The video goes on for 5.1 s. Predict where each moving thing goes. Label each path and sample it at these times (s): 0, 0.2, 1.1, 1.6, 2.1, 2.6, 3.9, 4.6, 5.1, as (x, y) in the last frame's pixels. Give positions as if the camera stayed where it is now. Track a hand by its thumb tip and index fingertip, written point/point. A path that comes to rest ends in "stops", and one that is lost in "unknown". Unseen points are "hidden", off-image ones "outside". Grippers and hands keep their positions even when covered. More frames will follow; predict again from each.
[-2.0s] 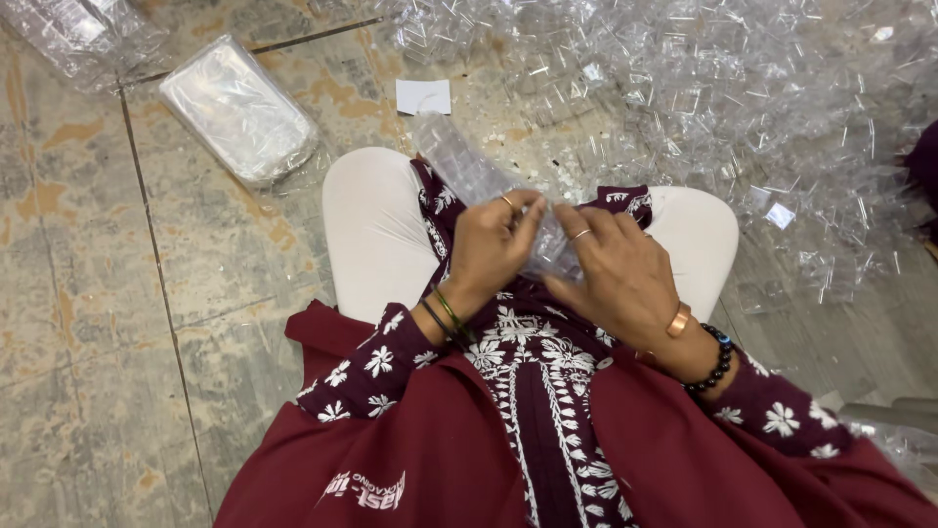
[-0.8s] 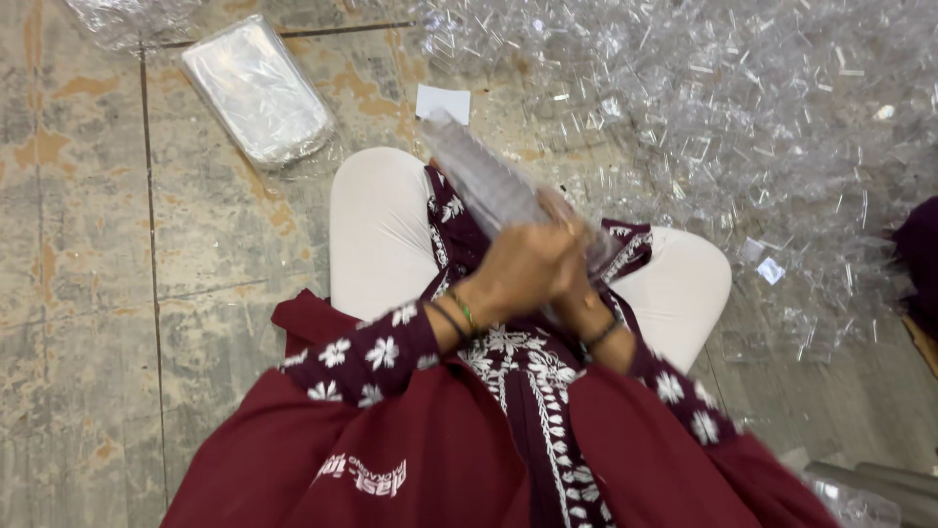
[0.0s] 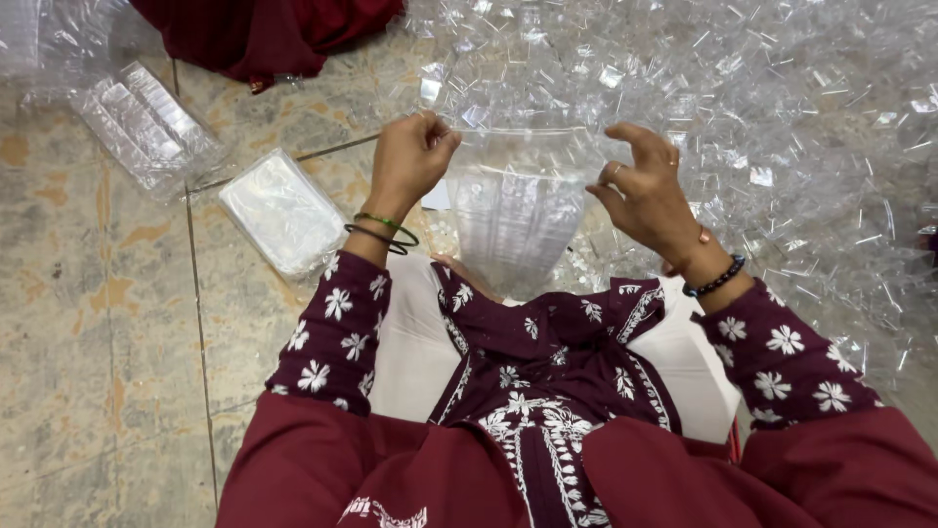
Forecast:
clear bag packed with rows of plastic trays: (520, 205) (520, 208) (271, 340) (213, 371) (227, 409) (223, 427) stops
bunch of small clear plastic trays: hidden hidden hidden hidden hidden hidden hidden (440, 240) (504, 247)
left hand: (462, 133)/(446, 133) (528, 183)/(512, 107) unknown
right hand: (589, 191)/(607, 188) (601, 196)/(616, 189) (515, 244)/(508, 217) (511, 269)/(508, 255) (531, 292)/(526, 278) (569, 201)/(579, 180) (597, 202)/(592, 160) (442, 213)/(436, 189) (525, 274)/(548, 209)

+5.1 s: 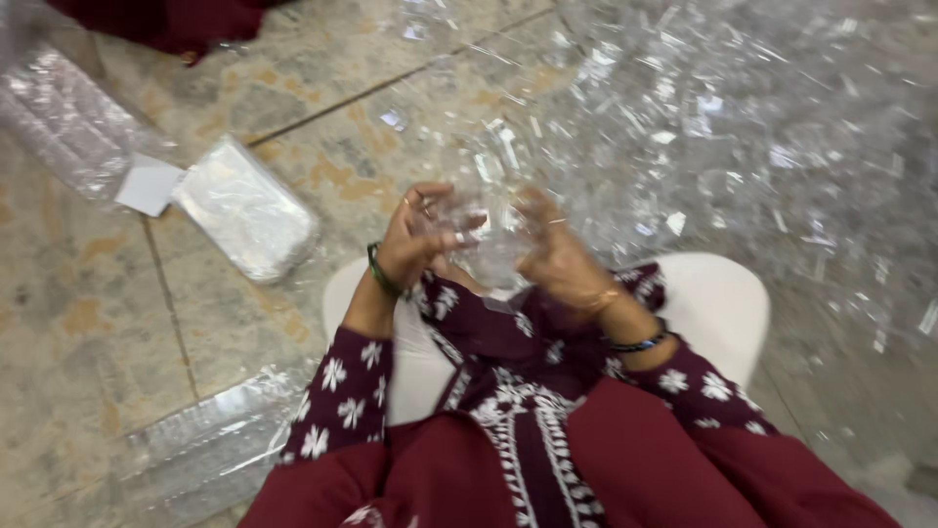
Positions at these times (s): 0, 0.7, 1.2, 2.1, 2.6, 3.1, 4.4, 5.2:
bunch of small clear plastic trays: (488, 235) (553, 308) (544, 302) (478, 308) (522, 334) (497, 350) (495, 353) (512, 349)
red utility knife: hidden (747, 414) (747, 414) (747, 414) (779, 333) (585, 358) (549, 393) (572, 384)
left hand: (445, 237)/(442, 188) (520, 311)/(527, 269) (516, 317)/(537, 258) (492, 338)/(486, 279) (531, 366)/(510, 288) (490, 400)/(464, 283) (411, 309)/(485, 291) (421, 315)/(491, 280)
right hand: (514, 262)/(535, 186) (597, 316)/(548, 284) (593, 305)/(540, 284) (605, 311)/(586, 307) (773, 321)/(783, 324) (539, 313)/(540, 312) (524, 422)/(561, 354) (540, 416)/(580, 346)

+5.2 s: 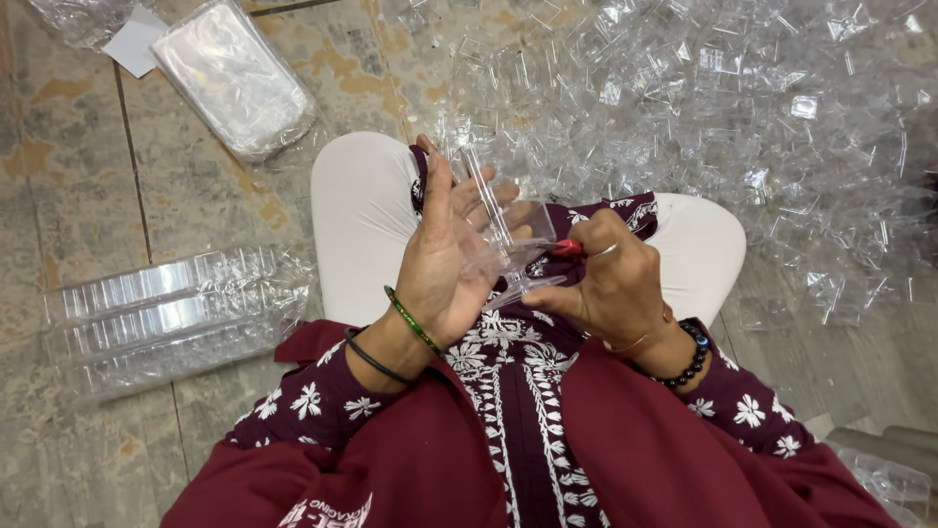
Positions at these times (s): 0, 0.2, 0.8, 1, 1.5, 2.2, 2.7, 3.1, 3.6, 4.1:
bunch of small clear plastic trays: (506, 235) (503, 244) (483, 221) (487, 217) (480, 217) (514, 198) (506, 210) (498, 217) (442, 217) (524, 237)
red utility knife: (569, 248) (545, 272) (550, 288) (539, 274) (533, 276) (568, 253) (562, 251) (577, 242) (610, 230) (627, 248)
left hand: (427, 165)/(492, 174) (431, 162)/(487, 157) (469, 199)/(456, 107) (479, 223)/(450, 120) (448, 214)/(432, 123) (442, 187)/(448, 115) (514, 210)/(487, 143) (479, 217)/(475, 132) (380, 185)/(440, 125) (511, 295)/(481, 169)
right hand: (522, 303)/(572, 242) (519, 316)/(550, 261) (518, 305)/(543, 289) (504, 302)/(536, 277) (503, 289)/(531, 286) (538, 235)/(507, 242) (528, 250)/(510, 253) (514, 266)/(536, 201) (549, 252)/(572, 194) (545, 274)/(587, 195)

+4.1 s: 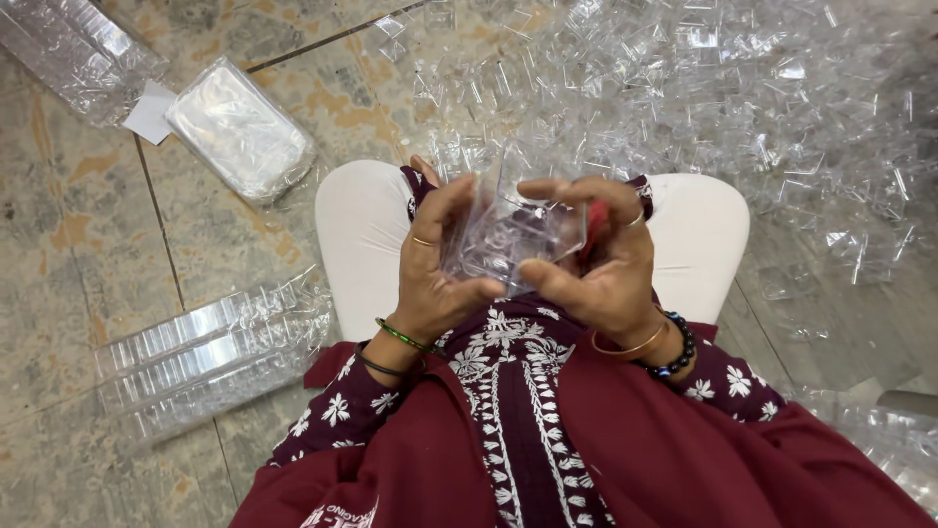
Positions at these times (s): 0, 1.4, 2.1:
bunch of small clear plastic trays: (510, 235) (477, 245) (497, 296)
red utility knife: (594, 227) (574, 250) (576, 276)
left hand: (507, 292)/(464, 177) (492, 292)/(456, 198) (476, 321)/(507, 255)
right hand: (533, 266)/(562, 185) (574, 257)/(560, 230) (580, 282)/(560, 256)

